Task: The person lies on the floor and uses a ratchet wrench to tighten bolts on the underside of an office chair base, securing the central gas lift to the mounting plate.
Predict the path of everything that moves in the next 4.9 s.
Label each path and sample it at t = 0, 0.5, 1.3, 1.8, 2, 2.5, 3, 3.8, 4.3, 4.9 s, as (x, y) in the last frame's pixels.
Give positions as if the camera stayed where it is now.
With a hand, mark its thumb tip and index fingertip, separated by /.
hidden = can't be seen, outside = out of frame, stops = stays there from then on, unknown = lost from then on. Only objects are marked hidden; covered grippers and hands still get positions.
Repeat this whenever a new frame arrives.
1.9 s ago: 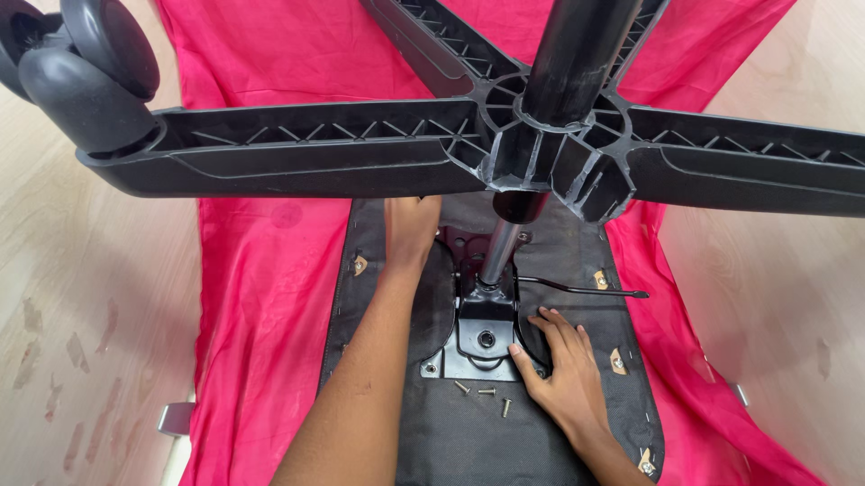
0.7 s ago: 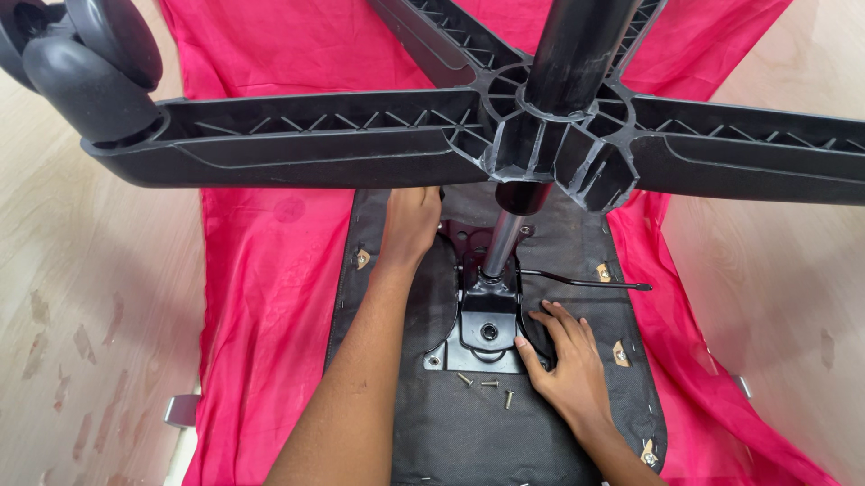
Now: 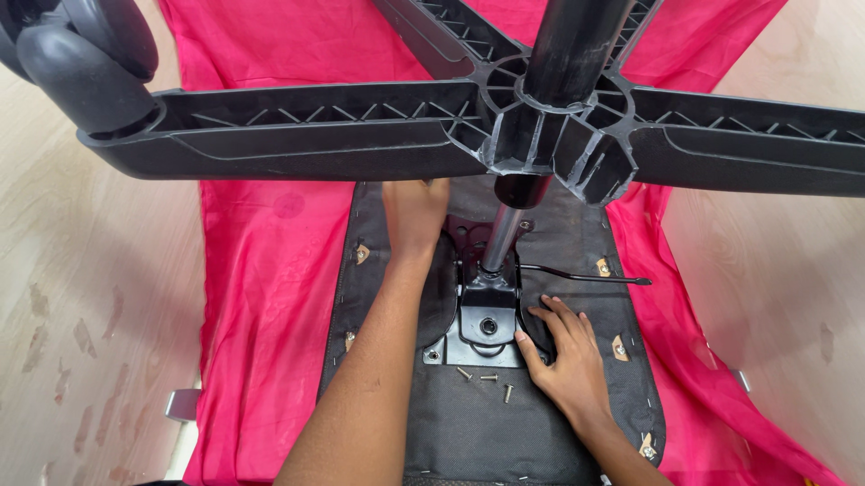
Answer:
left hand: (445, 163)/(438, 170) (435, 162)/(437, 171) (441, 166)/(434, 180) (439, 173)/(436, 168) (456, 179)/(448, 176) (423, 181)/(423, 180) (437, 175)/(434, 177) (441, 163)/(430, 175) (441, 163)/(436, 174) (440, 164)/(444, 166)

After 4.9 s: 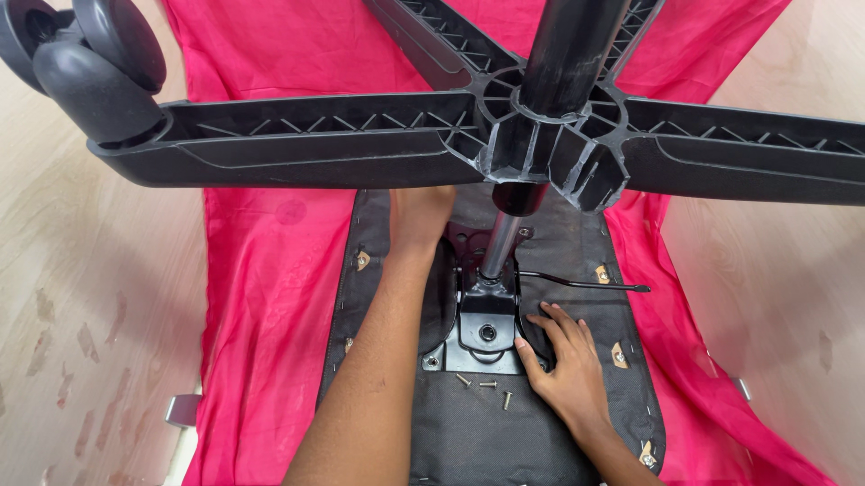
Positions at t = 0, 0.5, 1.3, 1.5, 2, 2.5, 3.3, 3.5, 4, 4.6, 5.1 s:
left hand: (438, 172)/(443, 174) (438, 167)/(436, 177) (442, 180)/(447, 181) (439, 170)/(440, 177) (443, 169)/(438, 174) (444, 174)/(446, 174) (438, 169)/(439, 176) (446, 165)/(446, 167) (446, 173)/(447, 180) (418, 177)/(422, 180) (428, 168)/(428, 174)

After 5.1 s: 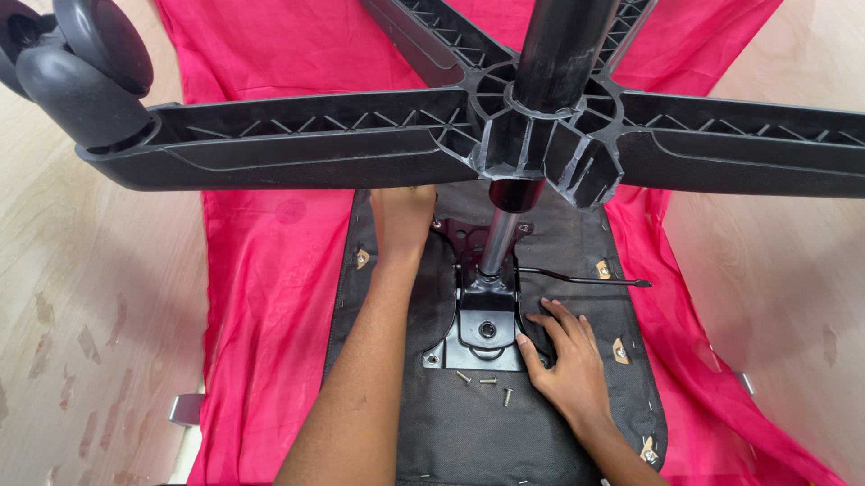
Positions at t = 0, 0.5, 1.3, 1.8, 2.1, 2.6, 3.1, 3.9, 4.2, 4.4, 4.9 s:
black-handled screwdriver: (435, 200) (432, 195) (438, 189) (425, 189) (424, 186) (424, 187) (421, 185) (416, 187) (415, 188) (429, 193) (432, 191)
left hand: (425, 168)/(426, 173) (413, 170)/(419, 175) (424, 177)/(429, 176) (439, 171)/(437, 170) (434, 172)/(435, 177) (433, 170)/(429, 177) (428, 174)/(425, 190) (427, 169)/(424, 172) (427, 175)/(422, 191) (418, 169)/(414, 176) (419, 170)/(417, 184)

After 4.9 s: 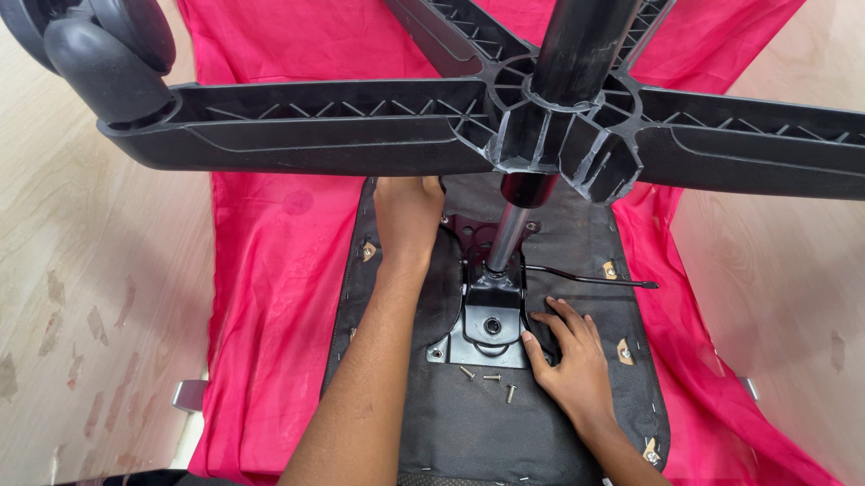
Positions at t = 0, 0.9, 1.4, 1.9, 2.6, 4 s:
left hand: (429, 163)/(426, 178) (438, 167)/(429, 181) (440, 171)/(434, 184) (429, 171)/(429, 180) (437, 167)/(440, 168) (452, 165)/(456, 174)

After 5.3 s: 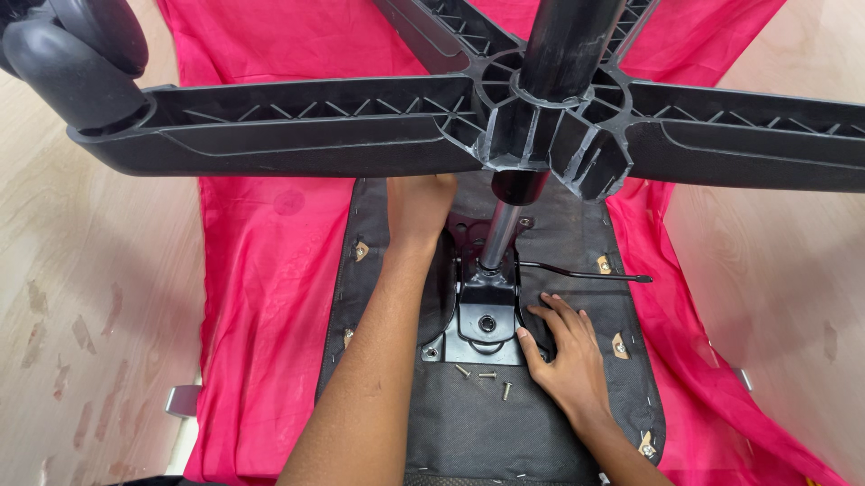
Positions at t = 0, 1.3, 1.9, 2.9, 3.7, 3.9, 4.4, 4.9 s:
left hand: (434, 164)/(443, 177) (444, 158)/(447, 162) (432, 165)/(438, 173) (434, 166)/(432, 183) (427, 161)/(428, 178) (415, 167)/(422, 180) (417, 166)/(424, 175) (436, 169)/(438, 182)

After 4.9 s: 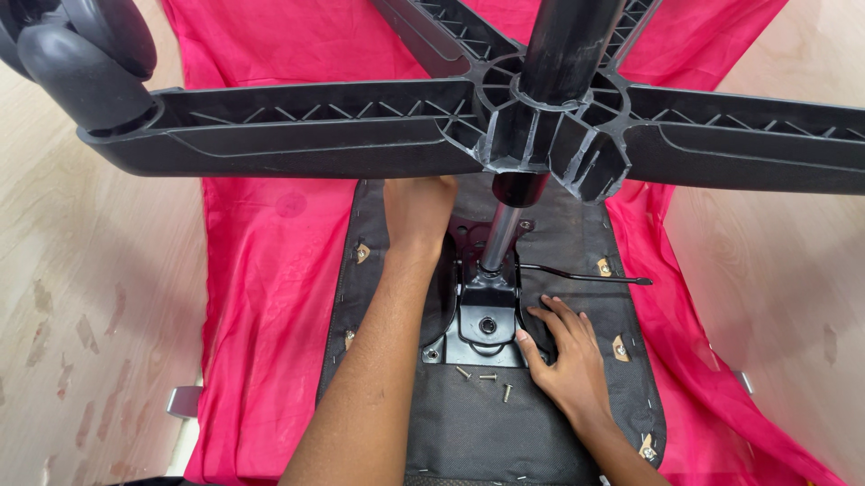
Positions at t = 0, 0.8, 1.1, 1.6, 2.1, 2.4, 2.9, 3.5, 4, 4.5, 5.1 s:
black-handled screwdriver: hidden hidden (425, 178) (436, 198) (432, 192) (435, 191) hidden hidden hidden hidden hidden
left hand: (436, 170)/(438, 183) (413, 169)/(420, 182) (421, 183)/(426, 201) (414, 171)/(419, 185) (413, 180)/(416, 186) (416, 169)/(421, 174) (429, 163)/(432, 174) (429, 170)/(435, 179) (423, 167)/(431, 176) (426, 156)/(429, 163) (426, 165)/(435, 176)

